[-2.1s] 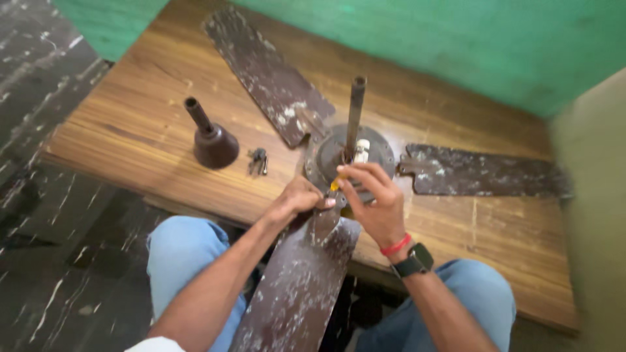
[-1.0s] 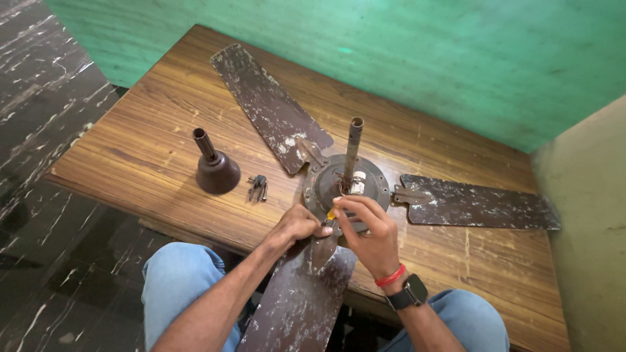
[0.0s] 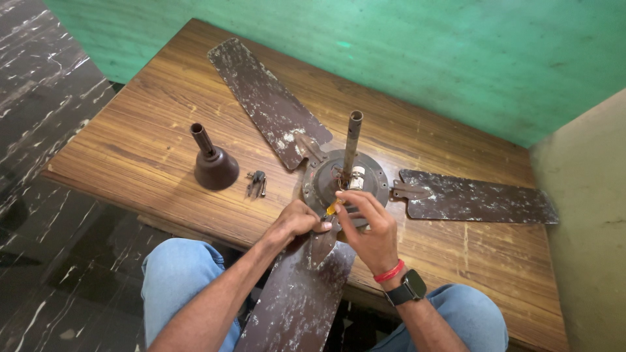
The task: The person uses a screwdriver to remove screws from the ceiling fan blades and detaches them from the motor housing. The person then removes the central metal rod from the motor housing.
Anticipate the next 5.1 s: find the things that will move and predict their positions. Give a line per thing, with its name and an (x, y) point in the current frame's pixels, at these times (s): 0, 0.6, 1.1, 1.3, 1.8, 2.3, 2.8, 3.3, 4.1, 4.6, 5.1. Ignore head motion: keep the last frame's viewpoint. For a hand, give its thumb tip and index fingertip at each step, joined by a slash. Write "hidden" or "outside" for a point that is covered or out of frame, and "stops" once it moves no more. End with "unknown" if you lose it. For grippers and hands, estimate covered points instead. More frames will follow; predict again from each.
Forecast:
yellow screwdriver: (332, 208) (332, 208) (332, 209) (332, 209) (331, 209) (331, 208) (332, 208) (331, 209) (330, 207) (344, 207) (360, 207)
right hand: (338, 208)/(338, 193) (338, 207)/(338, 194) (338, 209)/(337, 195) (335, 208)/(336, 195) (337, 207)/(337, 195) (338, 208)/(337, 195) (338, 206)/(338, 194) (336, 207)/(336, 195) (337, 208)/(336, 193) (353, 200)/(353, 188) (332, 218)/(324, 207)

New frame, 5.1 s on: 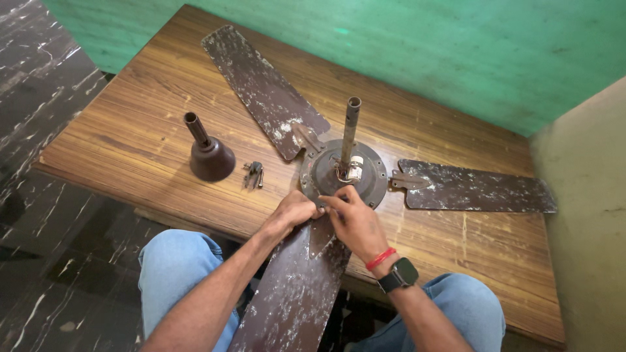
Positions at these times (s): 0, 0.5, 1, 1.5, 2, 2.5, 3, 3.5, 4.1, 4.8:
yellow screwdriver: (359, 199) (372, 199) (384, 199) (406, 232) (397, 232) (404, 230) (409, 229) (409, 227) (436, 224) (484, 219)
worn brown fan blade: (294, 293) (294, 293) (296, 295) (295, 295) (295, 295) (295, 295) (290, 293) (261, 288) (154, 126) (441, 111)
small metal screw: (322, 209) (348, 220) (370, 230) (390, 238) (386, 237) (387, 237) (375, 238) stops
left hand: (320, 210)/(319, 216) (319, 212)/(318, 216) (318, 212)/(314, 219) (319, 211)/(316, 218) (320, 212)/(315, 218) (320, 211)/(314, 218) (321, 210)/(319, 215) (333, 217)/(333, 213) (335, 282)/(326, 275) (403, 285)/(404, 276)
right hand: (331, 210)/(322, 199) (330, 203)/(327, 198) (371, 201)/(367, 198) (399, 241)/(397, 234) (388, 245)/(386, 233) (398, 241)/(394, 232) (394, 236)/(400, 229) (394, 232)/(398, 227) (371, 228)/(349, 234) (462, 206)/(470, 227)

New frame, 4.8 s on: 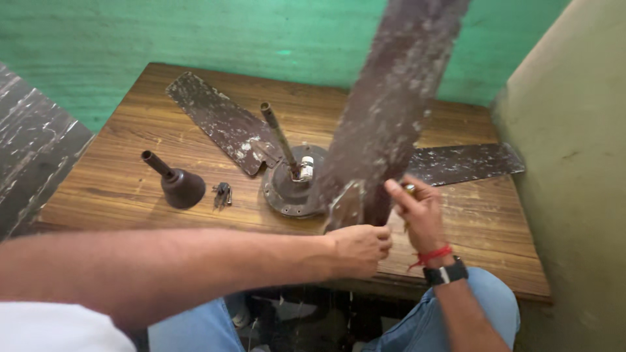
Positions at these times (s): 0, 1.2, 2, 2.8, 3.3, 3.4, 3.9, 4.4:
yellow screwdriver: (410, 189) (404, 222) (363, 253) (340, 208) (332, 174) (327, 161) (283, 126) (281, 135)
worn brown fan blade: (389, 103) (344, 144) stops
left hand: (360, 265)/(362, 257) (308, 305)/(311, 301) (302, 278)/(302, 273) (283, 161)/(266, 161) (275, 156)/(268, 157) (290, 157)/(276, 157) (302, 175)/(288, 156) (303, 177)/(291, 159)
right hand: (390, 181)/(400, 199) (395, 200)/(394, 189) (362, 244)/(359, 225) (341, 199)/(343, 189) (332, 169)/(338, 155) (328, 159)/(335, 141) (281, 125)/(289, 107) (280, 131)/(285, 119)

